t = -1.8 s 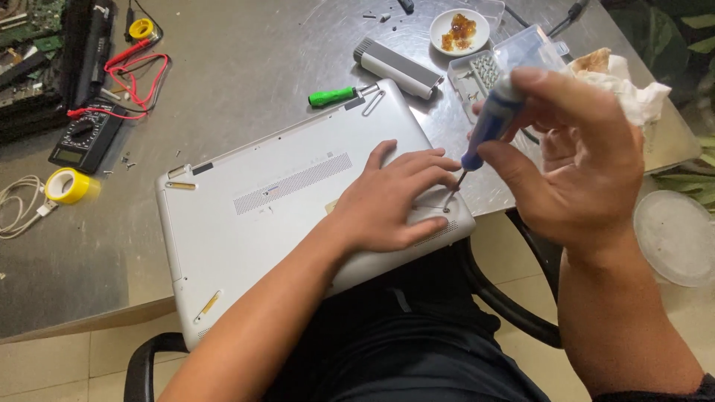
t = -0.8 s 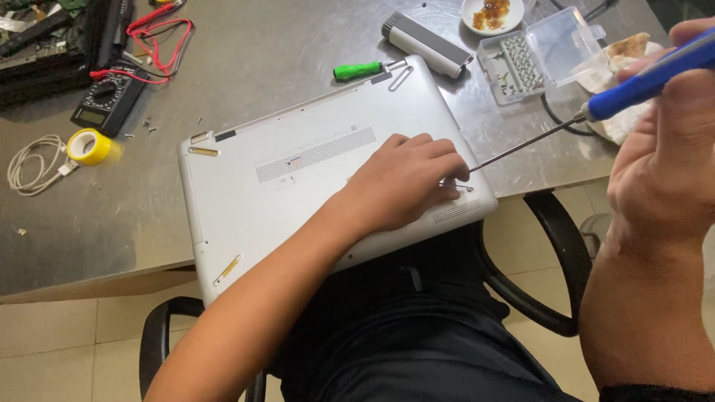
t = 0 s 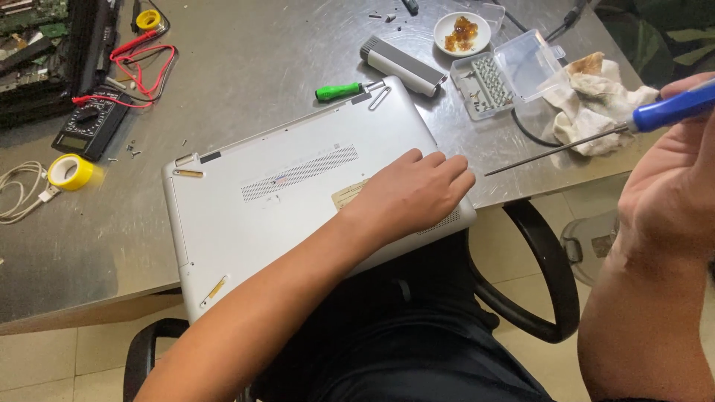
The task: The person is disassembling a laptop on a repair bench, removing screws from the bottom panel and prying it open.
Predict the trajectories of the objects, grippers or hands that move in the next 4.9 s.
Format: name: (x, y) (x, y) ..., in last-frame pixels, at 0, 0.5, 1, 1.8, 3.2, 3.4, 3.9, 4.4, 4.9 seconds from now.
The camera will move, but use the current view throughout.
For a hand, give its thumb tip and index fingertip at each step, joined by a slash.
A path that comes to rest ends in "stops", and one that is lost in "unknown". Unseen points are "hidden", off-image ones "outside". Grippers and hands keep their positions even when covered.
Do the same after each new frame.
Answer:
blue and grey screwdriver: (654, 117) (471, 146) (339, 167) (151, 257) (153, 242) (131, 255) (123, 272) (97, 287) (50, 305)
left hand: (446, 180)/(446, 191) (184, 245)/(160, 231) (187, 299)/(151, 281) (202, 288)/(161, 269) (207, 293)/(182, 275) (208, 293)/(185, 274) (206, 293)/(186, 278) stops

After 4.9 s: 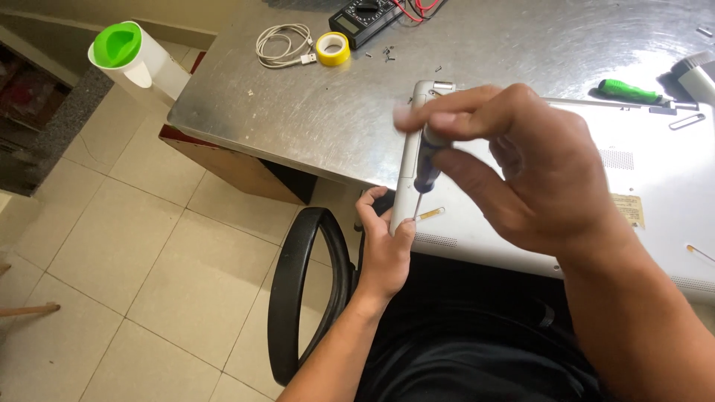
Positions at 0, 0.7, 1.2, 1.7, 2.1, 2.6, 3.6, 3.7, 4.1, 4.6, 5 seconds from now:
blue and grey screwdriver: (427, 168) (450, 171) (425, 163) (435, 174) (424, 176) (425, 173) (424, 175) (433, 177) (447, 174) (430, 169) outside
left hand: (410, 221)/(388, 197) (411, 220)/(387, 196) (402, 214)/(389, 194) (408, 215)/(395, 194) (403, 215)/(394, 195) (402, 213)/(399, 172) (402, 212)/(397, 170) (402, 212)/(396, 172) (403, 213)/(396, 174) (402, 214)/(395, 174) (374, 161)/(371, 135)
right hand: (437, 155)/(452, 135) (426, 146)/(493, 137) (427, 134)/(451, 127) (440, 175)/(458, 148) (436, 146)/(436, 138) (424, 152)/(448, 134) (428, 154)/(447, 147) (423, 145)/(469, 153) (419, 149)/(488, 141) (404, 185)/(445, 138) outside

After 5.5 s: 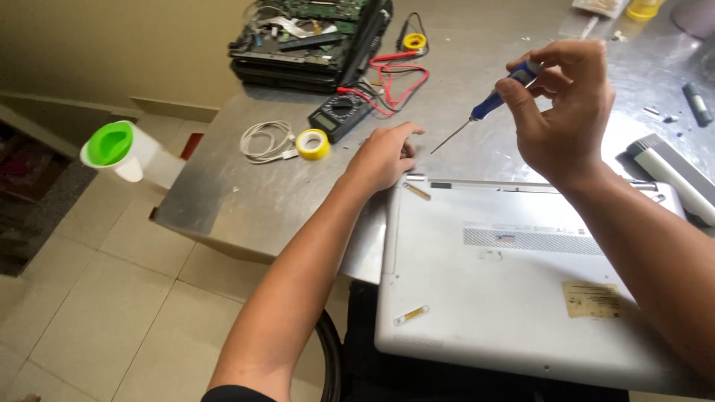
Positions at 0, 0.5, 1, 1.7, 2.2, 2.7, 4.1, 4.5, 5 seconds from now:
blue and grey screwdriver: (494, 103) (552, 94) (585, 95) (597, 100) (606, 120) (611, 127) (567, 175) (555, 179) (575, 176)
small dark screw: (432, 165) (451, 150) (472, 146) (476, 155) (487, 181) (496, 190) (554, 210) (543, 227) (562, 228)
left hand: (409, 164)/(423, 135) (442, 157)/(460, 125) (462, 154)/(487, 137) (465, 160)/(490, 138) (477, 186)/(499, 166) (484, 193)/(508, 172) (501, 246)/(507, 207) (508, 257)/(520, 207) (506, 254)/(511, 196)
right hand: (503, 77)/(542, 58) (591, 55)/(637, 42) (648, 52)/(650, 43) (657, 57)/(659, 57) (649, 88)/(685, 59) (642, 109)/(707, 64) (557, 168)/(587, 136) (570, 157)/(585, 144) (593, 164)/(607, 146)

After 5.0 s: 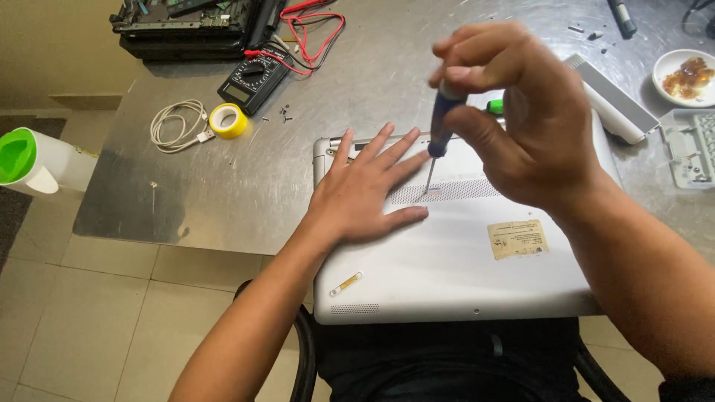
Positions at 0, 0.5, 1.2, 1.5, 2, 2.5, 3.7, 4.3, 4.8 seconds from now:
blue and grey screwdriver: (440, 132) (449, 140) (458, 148) (456, 142) (442, 144) (455, 149) (429, 141) (503, 108) (481, 138)
left hand: (427, 213)/(430, 151) (331, 215)/(319, 177) (313, 210)/(309, 170) (323, 205)/(308, 169) (316, 206)/(316, 175) (316, 206)/(316, 177) (281, 125)/(285, 106) (283, 106)/(289, 100) (333, 211)/(325, 202)
right hand: (453, 116)/(468, 93) (436, 101)/(495, 84) (436, 115)/(490, 91) (449, 99)/(494, 80) (458, 111)/(461, 97) (427, 127)/(489, 103) (436, 123)/(453, 98) (543, 128)/(531, 87) (563, 102)/(531, 80)

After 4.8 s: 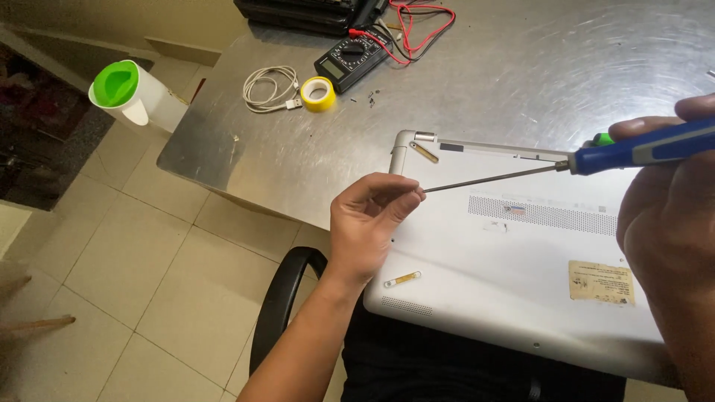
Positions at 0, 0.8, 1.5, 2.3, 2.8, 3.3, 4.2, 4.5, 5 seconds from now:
blue and grey screwdriver: (603, 159) (539, 170) (447, 197) (356, 198) (361, 211) (378, 212) (385, 220) (387, 222) (374, 221)
small dark screw: (422, 191) (392, 208) (393, 236) (370, 258) (364, 268) (366, 274) (367, 283) stops
left hand: (420, 198)/(414, 186) (393, 215)/(387, 205) (401, 240)/(403, 222) (376, 237)/(378, 215) (380, 261)/(381, 222) (379, 258)/(385, 217) (380, 260)/(394, 228) stops
right hand: outside/(689, 107) (622, 152)/(619, 130) (431, 209)/(457, 174) (343, 206)/(343, 174) (370, 178)/(375, 178) (354, 194)/(396, 162) (348, 191)/(401, 170) (348, 194)/(406, 185) (371, 183)/(379, 181)

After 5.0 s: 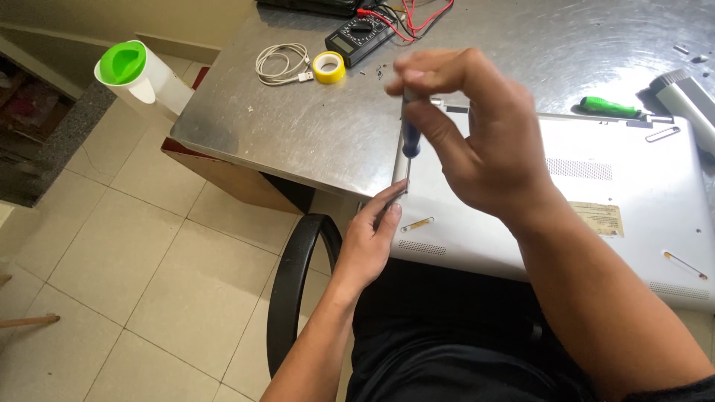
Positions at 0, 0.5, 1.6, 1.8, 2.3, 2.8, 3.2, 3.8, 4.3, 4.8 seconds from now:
left hand: (399, 205)/(408, 182) (397, 205)/(403, 178) (397, 205)/(389, 177) stops
right hand: (410, 101)/(420, 93) (403, 107)/(440, 91) (417, 96)/(434, 93) (407, 120)/(417, 99) (412, 98)/(444, 98) (407, 113)/(422, 108) (415, 114)/(410, 110) (423, 119)/(418, 101) (411, 104)/(442, 103) (425, 114)/(452, 95)

